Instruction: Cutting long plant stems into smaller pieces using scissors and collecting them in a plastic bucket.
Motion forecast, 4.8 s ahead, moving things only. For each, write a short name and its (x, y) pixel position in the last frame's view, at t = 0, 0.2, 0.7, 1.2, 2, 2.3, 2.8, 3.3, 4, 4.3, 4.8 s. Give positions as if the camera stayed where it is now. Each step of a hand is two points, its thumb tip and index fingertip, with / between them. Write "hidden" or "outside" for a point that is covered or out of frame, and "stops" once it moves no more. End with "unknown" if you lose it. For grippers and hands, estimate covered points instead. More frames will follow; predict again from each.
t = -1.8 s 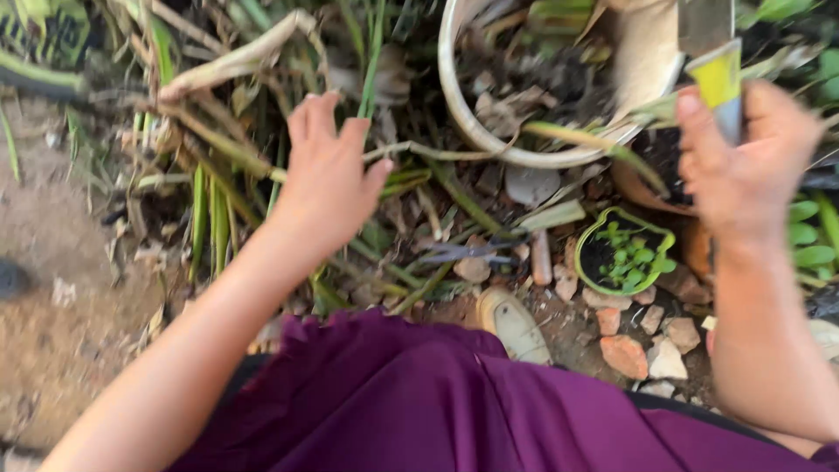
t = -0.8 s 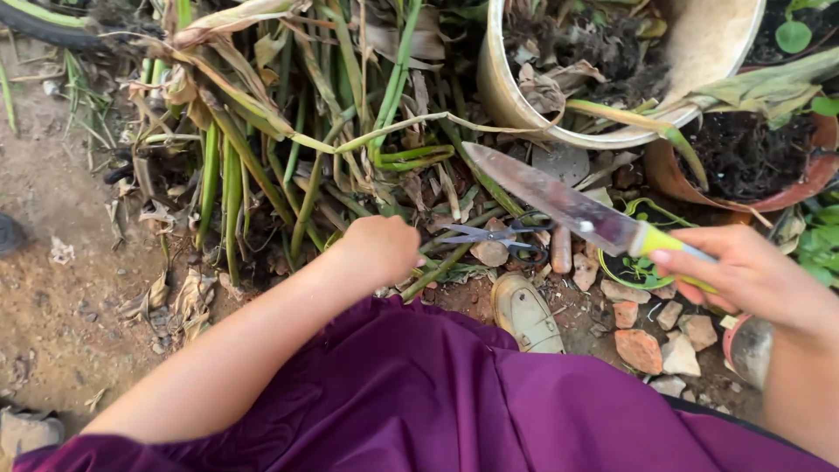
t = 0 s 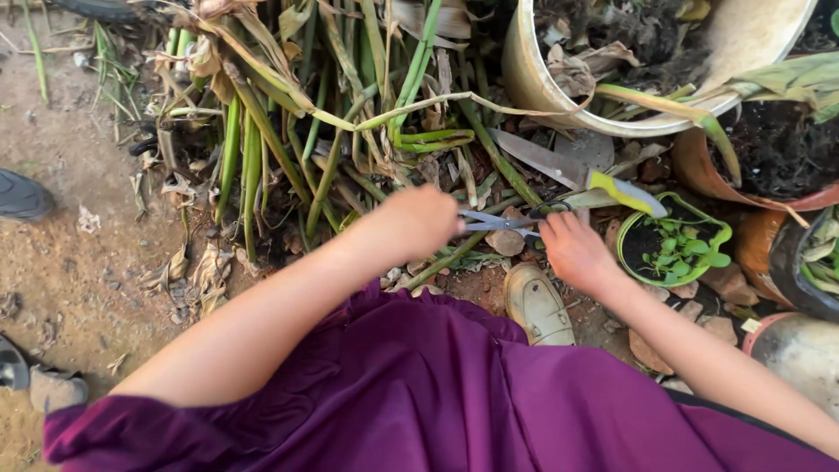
black-handled scissors: (514, 224) (514, 224) (568, 212) (600, 227) (833, 144) outside outside (810, 83) (745, 103) (734, 125) (665, 132)
pair of long olive-green stalks: hidden (375, 225) (375, 225) (374, 235) (418, 95) outside (584, 53) (510, 82) (519, 82) (490, 79) (487, 91)
left hand: (466, 232)/(437, 230) (436, 292)/(435, 280) (453, 242)/(454, 228) (432, 250)/(434, 244) (420, 137)/(420, 113) (486, 32)/outside (626, 73)/(615, 77) (555, 104)/(550, 78) (572, 94)/(568, 77) (536, 84)/(531, 74) (530, 97)/(527, 103)
right hand: (554, 247)/(547, 227) (555, 242)/(548, 223) (572, 241)/(568, 227) (613, 269)/(598, 245) (729, 213)/(698, 184) (777, 219)/(705, 163) (767, 164)/(676, 140) (714, 129)/(676, 162) (667, 136)/(650, 165) (659, 147)/(650, 177) (612, 155)/(614, 185)

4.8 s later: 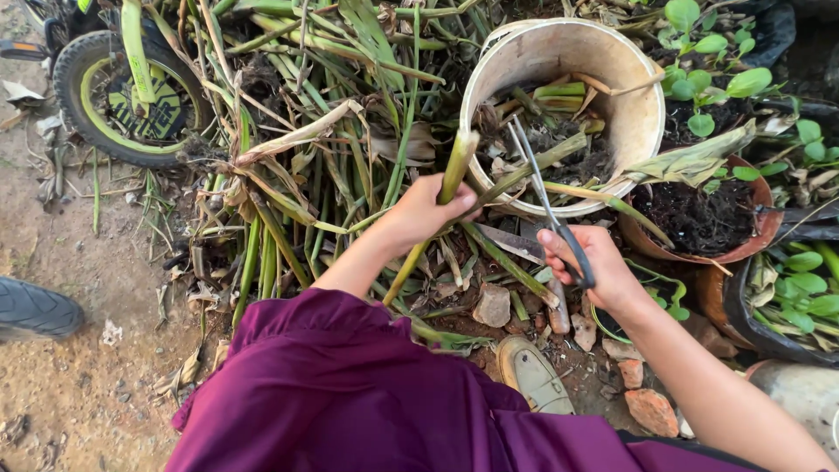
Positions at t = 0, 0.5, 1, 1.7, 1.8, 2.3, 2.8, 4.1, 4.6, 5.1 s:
black-handled scissors: (551, 215) (622, 188) (614, 182) (583, 193) (559, 214) (598, 180) (552, 210) (587, 181) (598, 208) (565, 182)
pair of long olive-green stalks: (443, 199) (438, 218) (418, 152) (422, 177) (430, 175) (447, 197) (461, 176) (419, 135) (419, 130) (446, 146)
left hand: (473, 200)/(473, 204) (463, 229)/(457, 244) (454, 144)/(457, 138) (450, 176)/(455, 167) (462, 172)/(460, 164) (483, 202)/(480, 193) (504, 171)/(489, 169) (443, 95)/(441, 88) (443, 92)/(443, 84) (479, 114)/(480, 105)
right hand: (544, 235)/(554, 258) (626, 234)/(604, 248) (604, 202)/(603, 226) (578, 217)/(572, 242) (551, 247)/(556, 263) (585, 201)/(588, 226) (543, 237)/(557, 260) (619, 187)/(565, 232) (612, 227)/(562, 253) (571, 198)/(555, 232)

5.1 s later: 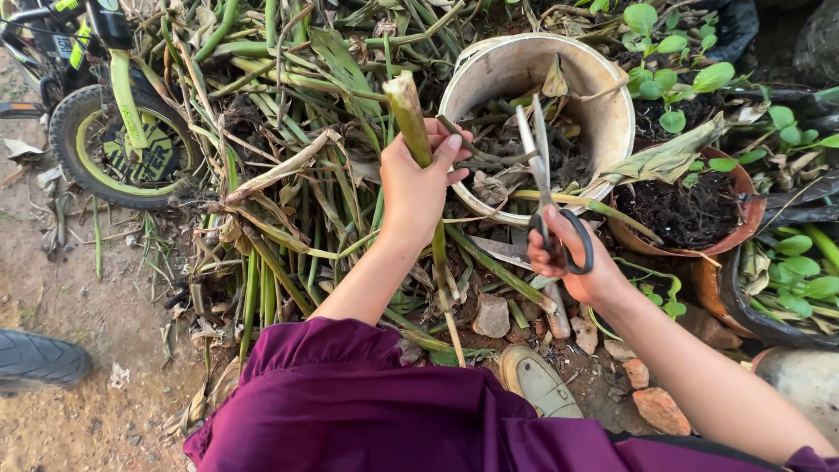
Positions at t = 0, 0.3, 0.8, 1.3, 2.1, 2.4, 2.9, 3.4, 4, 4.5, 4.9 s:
black-handled scissors: (545, 194) (536, 226) (562, 208) (637, 218) (568, 226) (540, 225) (545, 215) (536, 205) (539, 220) (547, 216) (539, 208)
pair of long olive-green stalks: (426, 170) (424, 169) (386, 142) (290, 144) (294, 187) (301, 188) (345, 183) (389, 177) (431, 171) (434, 175) (465, 177)
left hand: (455, 138)/(455, 131) (451, 140)/(450, 139) (371, 58)/(401, 85) (100, 82)/(173, 97) (177, 145)/(200, 157) (204, 149)/(222, 156) (240, 150)/(258, 163) (308, 160)/(319, 171) (345, 159)/(374, 171) (373, 171)/(398, 176) (408, 174)/(434, 181)
right hand: (552, 209)/(541, 244) (532, 251)/(524, 270) (572, 223)/(550, 259) (643, 262)/(588, 260) (549, 246)/(566, 268) (517, 262)/(549, 256) (530, 237)/(550, 263) (537, 224)/(531, 255) (543, 240)/(529, 260) (545, 237)/(539, 262) (530, 228)/(539, 257)

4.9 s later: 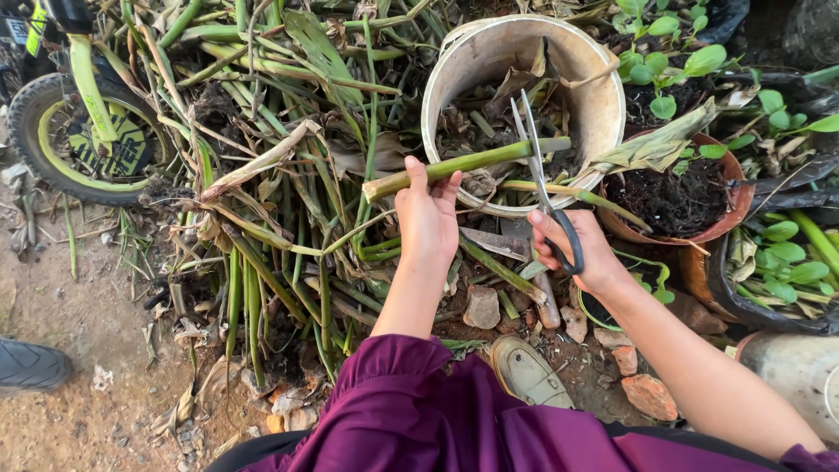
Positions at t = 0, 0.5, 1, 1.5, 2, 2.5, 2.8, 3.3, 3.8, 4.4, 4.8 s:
black-handled scissors: (543, 194) (539, 219) (554, 200) (546, 203) (550, 215) (533, 225) (534, 224) (533, 224) (759, 178) (586, 180) (547, 199)
pair of long olive-green stalks: (465, 163) (464, 162) (466, 160) (506, 164) (491, 162) (514, 174) (512, 180) (471, 158) (481, 163) hidden hidden
bent yellow-green stem: (582, 194) (582, 194) (582, 194) (582, 194) (582, 194) (582, 194) (582, 194) (582, 194) (620, 195) (505, 132) (449, 156)
wilted pale green leaf: (654, 146) (654, 146) (654, 146) (654, 146) (654, 146) (654, 146) (654, 146) (654, 146) (654, 144) (624, 172) (624, 172)
left hand: (405, 161)/(432, 168) (429, 159)/(437, 168) (463, 159)/(462, 157) (491, 169)/(487, 164) (462, 167)/(461, 173) (486, 175)/(477, 180) (497, 180)/(483, 184) (482, 157)/(472, 162) (566, 191)/(570, 186) (455, 139)/(454, 153) (421, 165)/(423, 175)
right hand: (534, 215)/(543, 244) (534, 237)/(522, 250) (543, 221)/(551, 248) (535, 224)/(545, 250) (534, 234)/(552, 263) (525, 250)/(519, 256) (514, 244)/(525, 257) (517, 247)/(540, 277) (739, 181)/(724, 198) (593, 211)/(558, 222) (545, 218)/(538, 245)

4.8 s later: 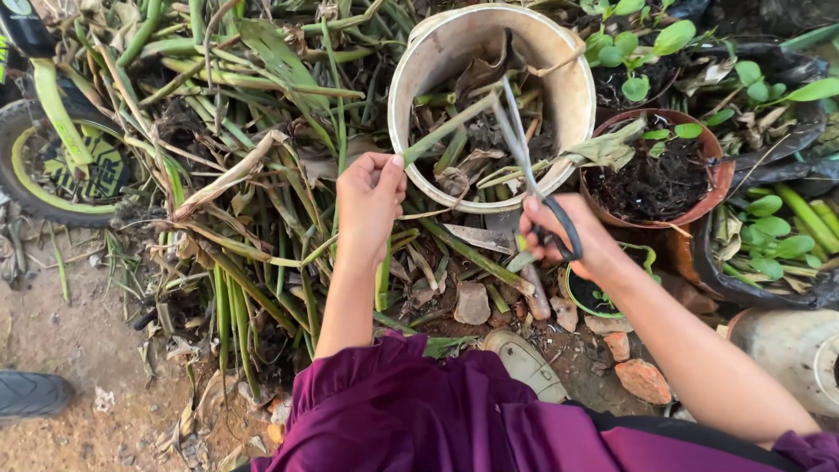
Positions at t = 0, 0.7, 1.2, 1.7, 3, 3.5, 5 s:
black-handled scissors: (531, 181) (564, 189) (524, 189) (512, 215) (535, 205) (666, 152) (568, 186)
bent yellow-green stem: (422, 146) (400, 158) (448, 153) (427, 161) (469, 152) hidden hidden
wilted pale green leaf: (606, 147) (606, 147) (606, 147) (606, 147) (606, 147) (580, 144) (512, 135)
left hand: (398, 156)/(401, 167) (356, 149)/(358, 151) (409, 156)/(405, 160) (416, 162)/(411, 164) (470, 160)/(462, 163) (508, 162)/(514, 150) (421, 182)/(384, 140)
right hand: (530, 201)/(526, 229) (572, 212)/(544, 234) (515, 210)/(529, 239) (512, 245)/(498, 258) (520, 224)/(550, 247) (651, 173)/(637, 201) (573, 205)/(569, 226)

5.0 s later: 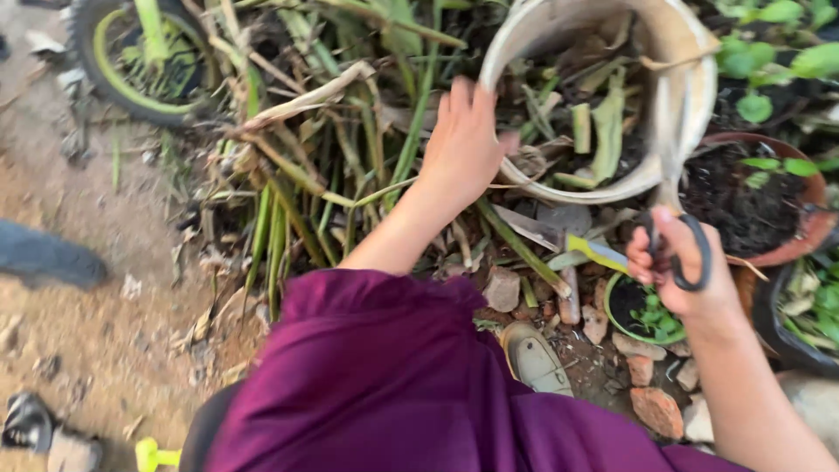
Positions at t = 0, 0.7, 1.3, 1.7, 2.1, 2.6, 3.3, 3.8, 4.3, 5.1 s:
black-handled scissors: (669, 190) (649, 190) (659, 202) (704, 186) (632, 202) (625, 198) (621, 197) (641, 197) (619, 196) (650, 213)
bunch of bright green stems: (429, 204) (429, 204) (440, 207) (387, 81) (534, 152) (529, 159) (553, 149) (553, 129) (577, 147) outside
left hand: (510, 145)/(488, 89) (290, 150)/(277, 101) (421, 216)/(413, 203) (373, 122)/(354, 103) (501, 176)/(484, 158) (510, 178)/(497, 158) (555, 166)/(549, 141) (561, 147)/(540, 129) (587, 162)/(588, 137) outside
right hand: (668, 212)/(653, 233) (659, 209)/(637, 244) (666, 230)/(640, 256) (695, 222)/(656, 232) (629, 241)/(597, 237) (607, 220)/(616, 250) (606, 221)/(611, 248) (620, 220)/(630, 250) (610, 220)/(600, 242) (703, 250)/(626, 279)

